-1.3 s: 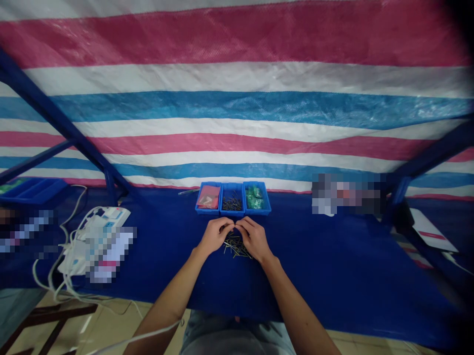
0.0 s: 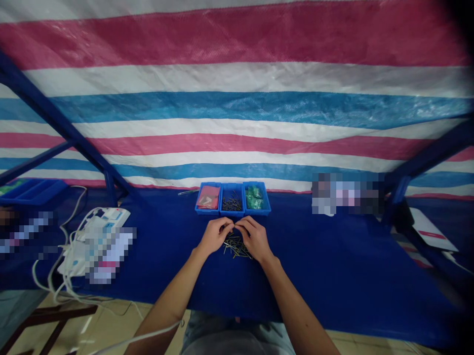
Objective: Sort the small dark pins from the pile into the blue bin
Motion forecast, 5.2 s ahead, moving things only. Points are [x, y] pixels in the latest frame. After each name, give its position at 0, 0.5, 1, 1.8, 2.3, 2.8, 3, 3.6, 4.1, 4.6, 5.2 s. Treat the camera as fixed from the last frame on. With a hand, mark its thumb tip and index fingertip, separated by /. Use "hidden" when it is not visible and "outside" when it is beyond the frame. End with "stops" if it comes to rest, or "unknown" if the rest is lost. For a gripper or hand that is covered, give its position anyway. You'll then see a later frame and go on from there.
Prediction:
right hand: [239, 225]/[233, 225] [238, 226]/[235, 229] [238, 225]/[233, 225] [239, 225]/[238, 232] [240, 225]/[236, 226] [239, 225]/[235, 226] [240, 225]/[236, 226] [238, 225]/[236, 227] [239, 225]/[233, 225] [239, 224]/[240, 233] [240, 221]/[246, 236]

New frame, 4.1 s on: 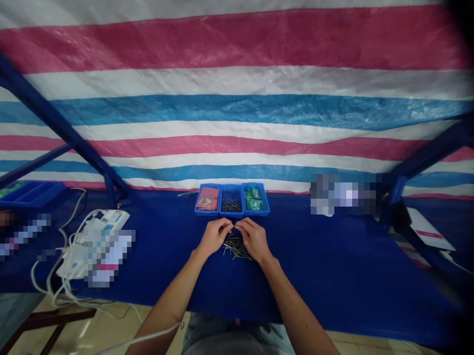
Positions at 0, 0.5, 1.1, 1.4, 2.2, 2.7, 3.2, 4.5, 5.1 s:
small dark pin: [234, 226] [235, 226] [236, 227] [235, 227] [235, 226] [236, 224] [241, 203] hidden hidden
right hand: [238, 226]/[232, 226] [239, 225]/[239, 234] [239, 222]/[245, 237] [239, 222]/[240, 235] [241, 225]/[236, 225] [243, 223]/[240, 224] [246, 206]/[242, 201] [238, 219]/[234, 220] [236, 227]/[229, 224]

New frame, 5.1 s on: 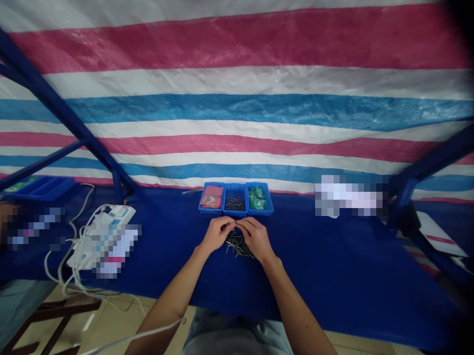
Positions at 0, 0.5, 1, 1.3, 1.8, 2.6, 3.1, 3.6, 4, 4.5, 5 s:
right hand: [240, 225]/[233, 223] [241, 225]/[236, 227] [240, 224]/[235, 220] [241, 223]/[235, 224] [241, 223]/[236, 224] [239, 225]/[236, 224] [239, 226]/[237, 227] [237, 226]/[236, 232] [237, 226]/[237, 232] [238, 226]/[236, 230] [238, 226]/[235, 228]

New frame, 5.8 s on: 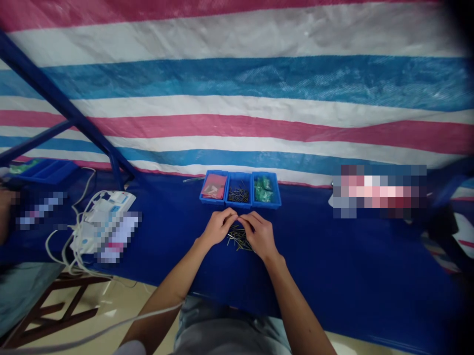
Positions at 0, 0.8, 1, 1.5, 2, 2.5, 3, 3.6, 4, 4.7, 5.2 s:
left hand: [237, 215]/[236, 220] [237, 215]/[235, 222] [236, 214]/[235, 222] [237, 214]/[227, 225] [236, 214]/[235, 221] stops

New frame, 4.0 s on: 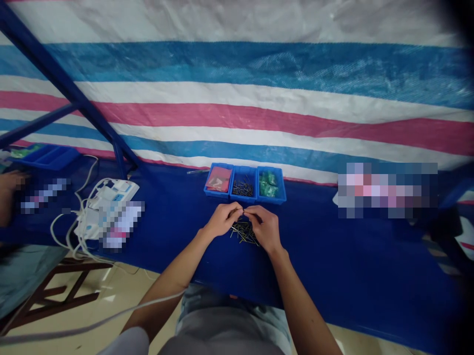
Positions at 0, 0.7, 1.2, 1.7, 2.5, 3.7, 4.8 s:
right hand: [248, 212]/[243, 214] [247, 212]/[242, 213] [249, 211]/[246, 217] [251, 211]/[245, 213] [248, 212]/[243, 214] [251, 208]/[252, 223] [252, 210]/[248, 209]

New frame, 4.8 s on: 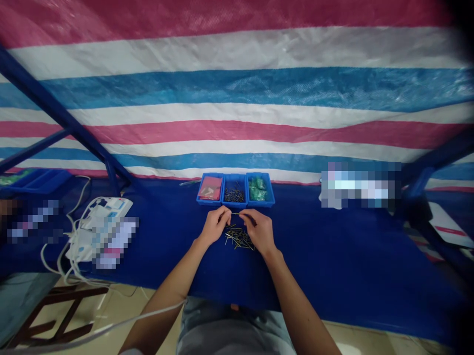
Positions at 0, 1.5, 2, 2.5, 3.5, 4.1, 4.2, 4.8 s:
right hand: [243, 216]/[239, 215] [241, 216]/[238, 218] [240, 216]/[238, 223] [240, 216]/[236, 218] [242, 213]/[246, 226] [238, 217]/[235, 220] stops

